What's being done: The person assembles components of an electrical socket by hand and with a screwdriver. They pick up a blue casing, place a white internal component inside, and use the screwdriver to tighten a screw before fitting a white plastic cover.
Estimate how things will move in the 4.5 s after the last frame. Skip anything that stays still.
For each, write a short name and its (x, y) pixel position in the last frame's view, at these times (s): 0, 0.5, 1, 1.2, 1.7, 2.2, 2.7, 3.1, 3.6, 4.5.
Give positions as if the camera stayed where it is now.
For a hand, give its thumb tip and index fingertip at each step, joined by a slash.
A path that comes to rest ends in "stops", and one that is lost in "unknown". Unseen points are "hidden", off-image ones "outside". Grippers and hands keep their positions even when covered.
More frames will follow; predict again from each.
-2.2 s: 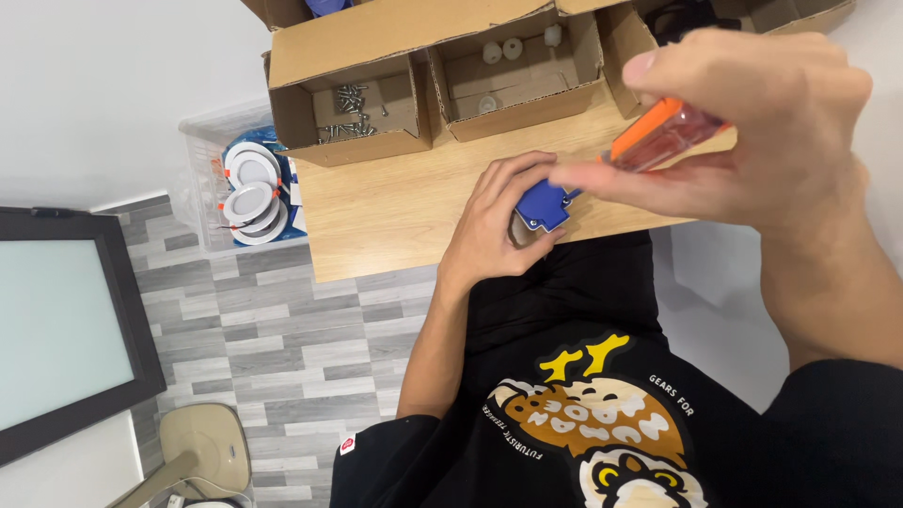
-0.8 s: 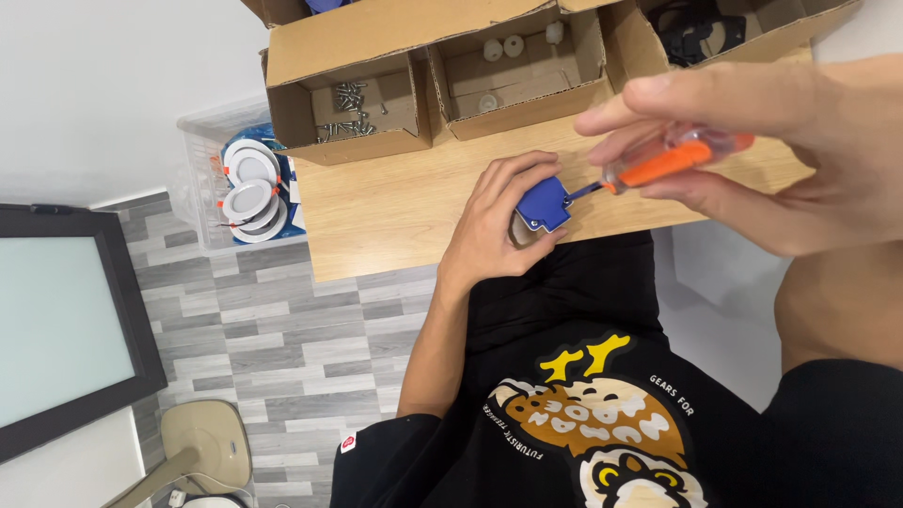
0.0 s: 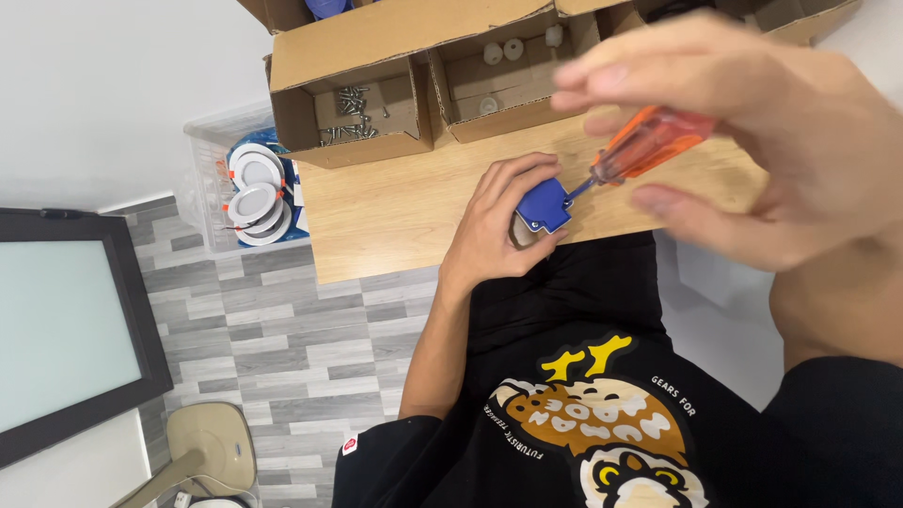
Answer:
orange-handled screwdriver: (632, 154) (623, 163) (632, 160) (623, 172) (625, 153) (622, 153) (625, 152) (623, 175) (591, 164) (689, 121)
left hand: (566, 229)/(559, 171) (567, 231)/(559, 172) (566, 230)/(558, 172) (566, 231)/(558, 171) (566, 230)/(557, 171) (566, 230)/(558, 172) (564, 231)/(550, 178) (566, 231)/(558, 171) (568, 231)/(554, 176) (580, 241)/(540, 166)
right hand: (622, 181)/(595, 90) (580, 204)/(594, 114) (652, 171)/(598, 102) (638, 180)/(610, 113) (549, 166)/(610, 92) (616, 186)/(610, 87) (525, 173)/(607, 91) (640, 184)/(601, 126) (538, 165)/(569, 105) (733, 103)/(800, 64)

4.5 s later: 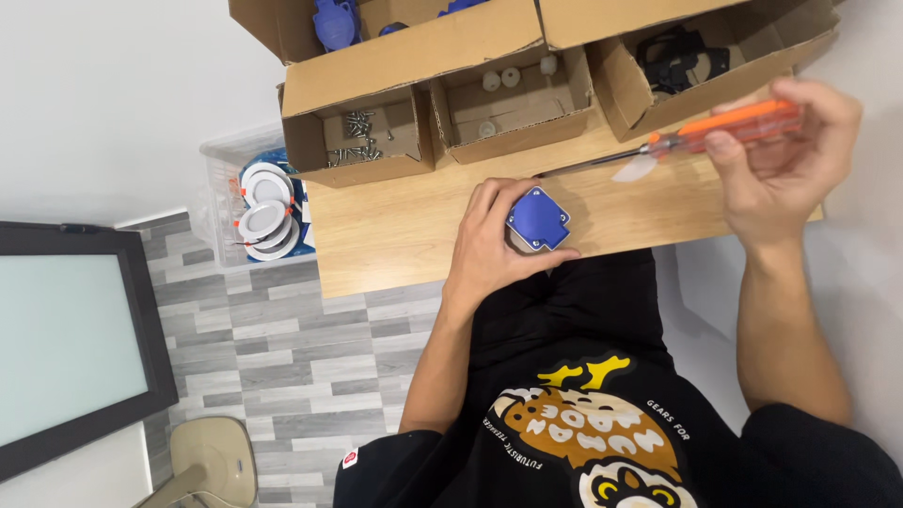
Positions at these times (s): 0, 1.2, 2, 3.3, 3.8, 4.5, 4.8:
blue and white electrical socket: (536, 222) (521, 209) (529, 225) (538, 238) stops
orange-handled screwdriver: (674, 143) (606, 184) (585, 199) (576, 194) stops
pointed white plastic piece: (635, 168) (635, 168) (635, 168) (642, 257) (586, 247) (589, 251) (590, 253)
left hand: (575, 256)/(535, 184) (543, 242)/(493, 203) (549, 238)/(517, 182) (564, 259)/(526, 208) stops
right hand: (718, 126)/(779, 90) (620, 190)/(625, 184) (609, 217)/(614, 197) (652, 257)/(644, 245) (563, 238)/(552, 232) (566, 245)/(560, 238) (567, 247)/(561, 243)

